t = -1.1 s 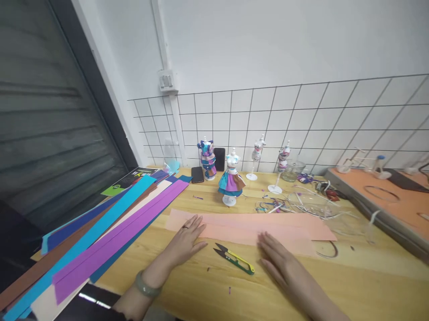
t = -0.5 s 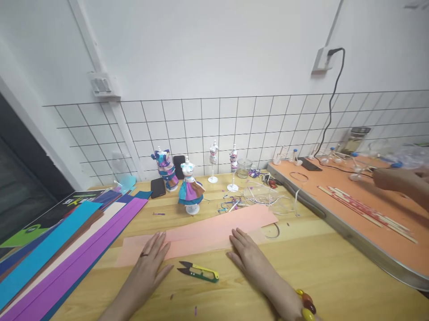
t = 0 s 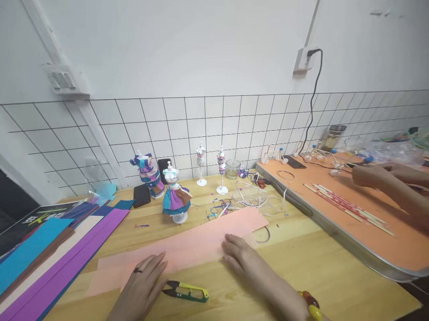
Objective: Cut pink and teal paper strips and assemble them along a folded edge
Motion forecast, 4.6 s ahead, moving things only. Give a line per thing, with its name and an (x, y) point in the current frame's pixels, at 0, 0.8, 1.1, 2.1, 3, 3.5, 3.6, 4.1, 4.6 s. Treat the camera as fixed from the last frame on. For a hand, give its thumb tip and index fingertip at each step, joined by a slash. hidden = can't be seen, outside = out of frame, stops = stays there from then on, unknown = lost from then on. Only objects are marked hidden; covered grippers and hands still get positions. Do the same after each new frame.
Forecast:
translucent pale pink strip: (176, 260) (186, 249) (184, 245) (182, 242) (164, 219) (158, 259) (157, 258) (158, 253) (158, 253)
left hand: (165, 281)/(168, 263) (162, 282)/(169, 263) (164, 286)/(169, 263) (169, 250)/(169, 243) (130, 240)/(141, 235) (135, 279)/(141, 268) (143, 286)/(149, 258) (164, 311)/(173, 262) (148, 293)/(151, 256)
right hand: (226, 256)/(222, 246) (217, 234)/(217, 238) (215, 231)/(219, 236) (237, 222)/(235, 224) (230, 213)/(224, 216) (234, 249)/(223, 246) (227, 252)/(215, 245) (209, 270)/(199, 250) (210, 275)/(199, 252)

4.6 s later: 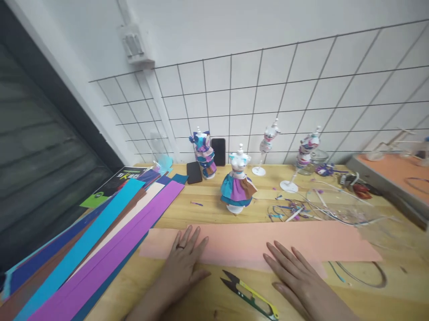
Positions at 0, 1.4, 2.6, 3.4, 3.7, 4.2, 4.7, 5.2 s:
translucent pale pink strip: (231, 260) (231, 260) (232, 258) (250, 253) (257, 250) (286, 244) (313, 216) (300, 181)
left hand: (208, 273)/(209, 238) (186, 253)/(193, 232) (196, 265)/(200, 240) (193, 253)/(195, 232) (196, 236)/(195, 223) (209, 227)/(208, 232) (215, 201)/(219, 198) (218, 175)/(219, 173)
right hand: (276, 286)/(264, 256) (276, 281)/(268, 247) (306, 245)/(309, 257) (320, 246)/(317, 250) (342, 254)/(334, 254) (379, 248)/(371, 246) (422, 220)/(417, 228) (389, 179)/(387, 194)

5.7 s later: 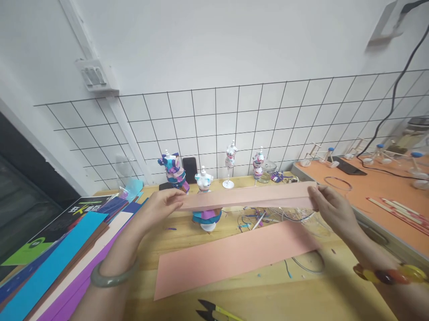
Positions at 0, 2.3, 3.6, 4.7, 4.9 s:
translucent pale pink strip: (247, 197) (236, 270) (243, 264) (225, 256) (222, 257)
left hand: (183, 202)/(187, 197) (189, 261)/(193, 251) (180, 243)/(181, 236) (169, 244)/(168, 234) (163, 251)/(163, 239)

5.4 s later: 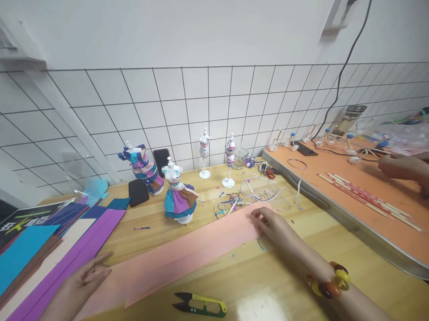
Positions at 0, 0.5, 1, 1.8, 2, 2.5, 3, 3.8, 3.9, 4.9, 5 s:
translucent pale pink strip: (184, 253) (185, 254) (190, 248) (192, 246) (193, 244) (185, 250) (181, 251) (166, 264) (162, 267) (138, 291) (145, 288)
yellow and green thread snips: (201, 305) (201, 305) (201, 305) (198, 305) (205, 306) (269, 272) (298, 273) (298, 273) (298, 273) (298, 273) hidden
left hand: (113, 267)/(112, 258) (108, 264)/(109, 255) (111, 263)/(110, 254) (109, 263)/(108, 251) (108, 263)/(107, 251) (105, 262)/(102, 250) (109, 261)/(105, 254) (89, 273)/(83, 254) (85, 275)/(77, 254) outside (2, 314)/(6, 270)
right hand: (256, 220)/(252, 219) (269, 236)/(260, 222) (282, 213)/(279, 202) outside/(198, 303) (217, 313)/(207, 300) (282, 280)/(271, 270) (251, 271)/(245, 271) (182, 255)/(177, 244) (179, 256)/(175, 249) (166, 268)/(171, 263) (176, 267)/(184, 266)

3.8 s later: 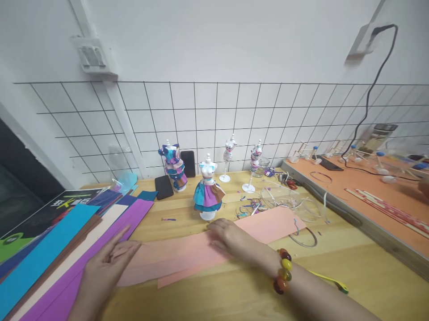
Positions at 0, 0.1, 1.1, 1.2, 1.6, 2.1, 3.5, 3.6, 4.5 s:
translucent pale pink strip: (198, 248) (195, 251) (175, 272) (182, 271) (236, 298) (237, 303) (230, 299) (232, 309) (239, 294)
salmon pink paper strip: (241, 234) (241, 234) (241, 234) (241, 234) (241, 234) (228, 245) (222, 237) stops
left hand: (139, 242)/(130, 227) (137, 242)/(126, 226) (85, 256)/(79, 228) (88, 254)/(82, 226) (133, 248)/(128, 225) (162, 277)/(168, 250) (160, 263)/(163, 246) (160, 262)/(162, 245) (160, 256)/(162, 241)
right hand: (211, 244)/(206, 233) (209, 244)/(205, 237) (199, 251)/(202, 249) (210, 251)/(216, 252) (279, 265)/(290, 278) (263, 249)/(263, 254) (238, 246)/(237, 249) (251, 258)/(251, 260) (294, 285)/(300, 290)

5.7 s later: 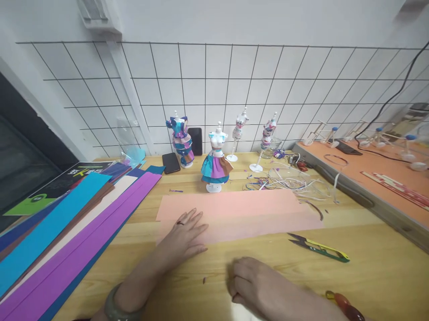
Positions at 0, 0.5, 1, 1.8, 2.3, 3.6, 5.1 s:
thin tape roll: (310, 210) (310, 210) (310, 210) (310, 210) hidden (332, 193) (231, 240)
left hand: (206, 249)/(209, 228) (205, 250)/(208, 228) (203, 248)/(205, 228) (201, 241)/(204, 225) (197, 231)/(200, 221) (198, 228)/(199, 224) (233, 209)/(233, 215)
right hand: (232, 294)/(234, 299) (222, 288)/(226, 300) (215, 262)/(216, 274) (232, 293)/(231, 299) (263, 189)/(258, 191) (348, 193)/(343, 195) (240, 268)/(225, 262)

